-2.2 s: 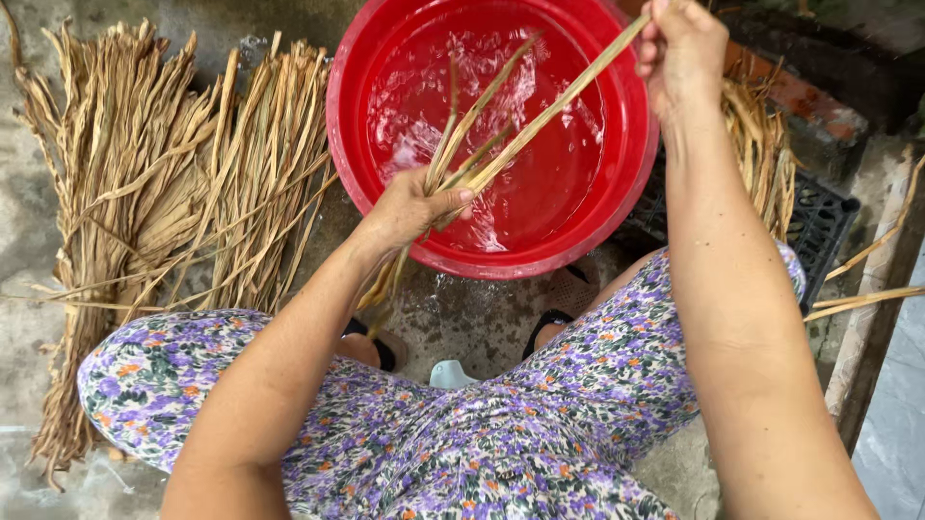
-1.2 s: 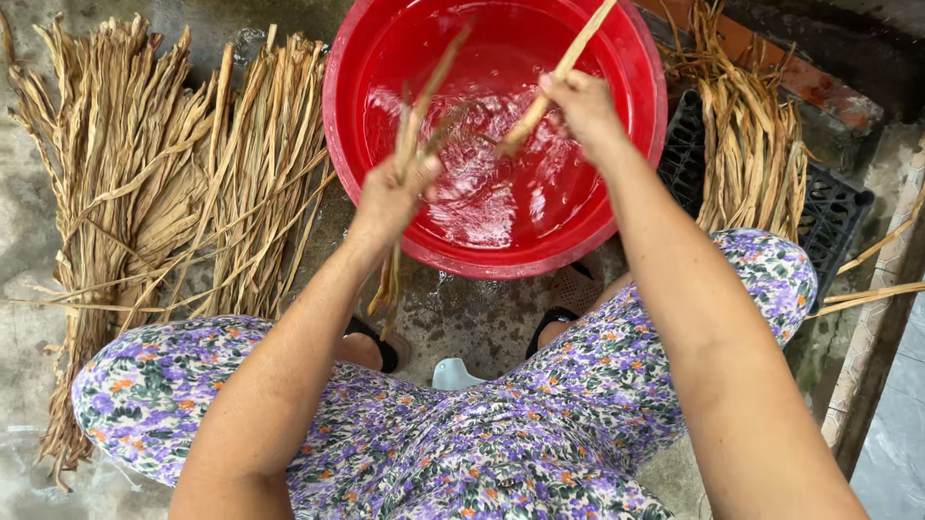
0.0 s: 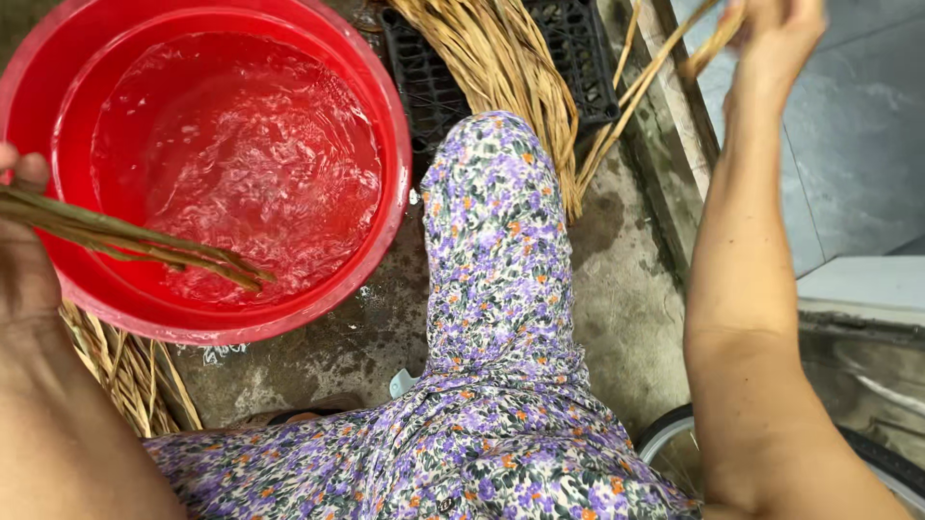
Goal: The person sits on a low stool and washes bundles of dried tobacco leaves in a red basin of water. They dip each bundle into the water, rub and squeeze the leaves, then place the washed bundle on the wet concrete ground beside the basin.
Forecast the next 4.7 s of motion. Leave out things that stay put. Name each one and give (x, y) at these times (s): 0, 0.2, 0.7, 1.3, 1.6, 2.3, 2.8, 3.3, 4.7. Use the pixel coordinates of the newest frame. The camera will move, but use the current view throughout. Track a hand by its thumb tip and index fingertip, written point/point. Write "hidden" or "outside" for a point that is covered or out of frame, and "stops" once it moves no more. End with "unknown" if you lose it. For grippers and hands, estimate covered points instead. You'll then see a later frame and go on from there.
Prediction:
small bunch of dried leaves: (58, 220) (60, 218) (16, 169) (235, 189) (218, 186) (252, 133) (169, 129) (273, 175) (132, 189)
single long dried leaf: (718, 36) (681, 100) (645, 54) stops
left hand: outside outside/(3, 180) outside (269, 254)/(266, 240) (267, 237)/(274, 233) (267, 256)/(269, 249) (230, 255)/(235, 250) (270, 279)/(286, 284) (186, 353)/(199, 332)
right hand: (750, 15)/(753, 10) (648, 134)/(649, 124) (322, 177)/(295, 89) (294, 259)/(292, 260) (274, 254)/(275, 264) (316, 174)/(320, 172) (236, 223)/(245, 239) (249, 150)/(232, 167) (228, 76)/(198, 117)

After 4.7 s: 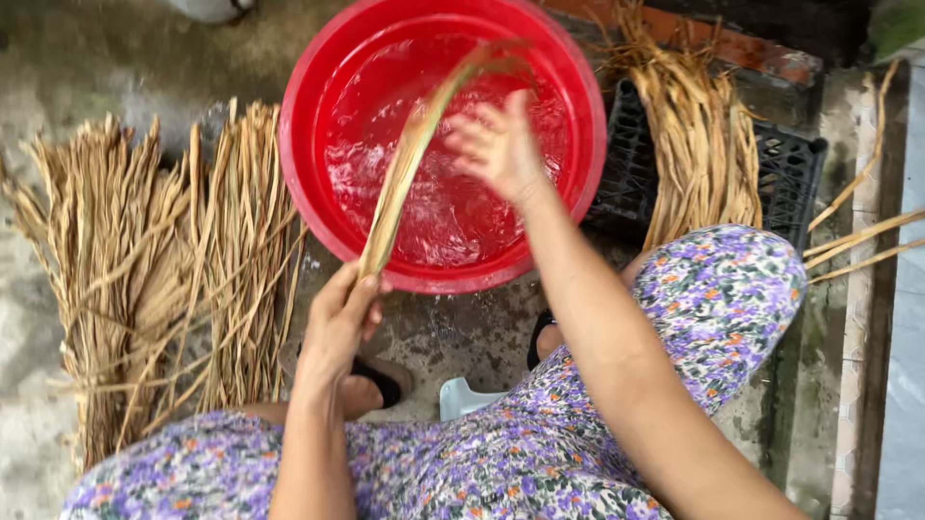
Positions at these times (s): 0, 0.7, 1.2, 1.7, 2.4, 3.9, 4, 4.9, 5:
small bunch of dried leaves: (412, 144) (411, 172) (466, 172) (395, 151) (434, 160) (770, 138) (727, 169) hidden hidden
left hand: (373, 277)/(386, 266) (349, 287)/(371, 284) (443, 276)/(461, 293) (408, 216)/(423, 212) (463, 256)/(449, 230) unknown
right hand: (513, 96)/(467, 112) (561, 72)/(528, 91) (460, 164)/(451, 157) (414, 209)/(408, 214) (443, 249)/(436, 253) (779, 226)/(764, 220) (730, 255)/(720, 250) (794, 229)/(809, 219) (823, 163)/(826, 146)

